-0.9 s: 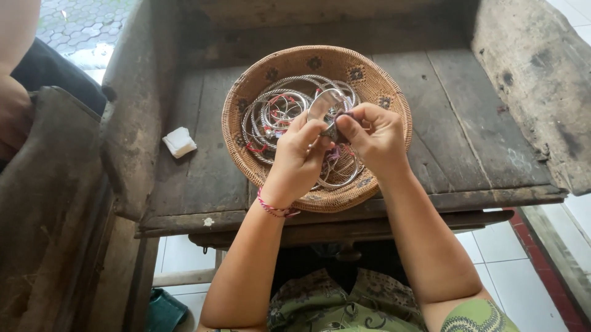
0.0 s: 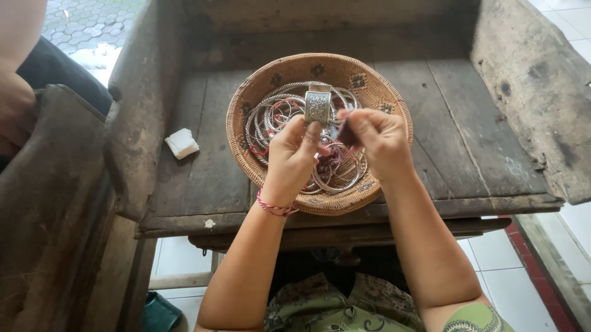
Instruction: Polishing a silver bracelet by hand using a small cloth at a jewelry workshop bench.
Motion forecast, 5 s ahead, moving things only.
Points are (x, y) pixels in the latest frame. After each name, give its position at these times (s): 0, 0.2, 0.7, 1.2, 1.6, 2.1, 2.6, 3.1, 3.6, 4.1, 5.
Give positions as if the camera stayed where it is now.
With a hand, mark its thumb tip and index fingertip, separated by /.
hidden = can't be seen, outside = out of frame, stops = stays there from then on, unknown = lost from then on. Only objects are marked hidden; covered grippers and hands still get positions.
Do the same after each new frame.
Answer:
wide engraved silver bracelet: (318, 104) (336, 113) (336, 117) (331, 118) (329, 114) (332, 116) (333, 116) (332, 116) (334, 113) (332, 107) (325, 134)
small dark purple polishing cloth: (347, 132) (348, 135) (359, 114) (349, 111) (341, 123) (347, 122) (349, 129) (349, 128) (352, 132) (350, 127) (342, 146)
left hand: (315, 124)/(325, 131) (332, 135)/(339, 138) (332, 137)/(339, 139) (331, 140)/(336, 142) (328, 141)/(334, 141) (332, 142)/(336, 146) (333, 143)/(336, 145) (331, 141)/(337, 138) (325, 138)/(331, 138) (322, 136)/(328, 131) (315, 148)/(319, 148)
right hand: (351, 115)/(342, 127) (341, 121)/(335, 130) (364, 113)/(360, 99) (350, 117)/(344, 99) (333, 135)/(339, 107) (350, 119)/(355, 119) (346, 121)/(358, 121) (352, 117)/(347, 120) (356, 116)/(348, 118) (350, 112)/(344, 119) (339, 136)/(336, 125)

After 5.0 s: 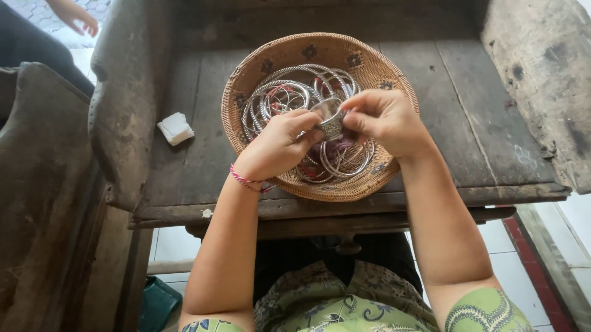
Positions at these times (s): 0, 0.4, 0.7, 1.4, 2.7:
right hand: (344, 120)/(342, 108) (331, 136)/(325, 117) (338, 133)/(329, 122) (337, 136)/(336, 126) (340, 133)/(339, 119)

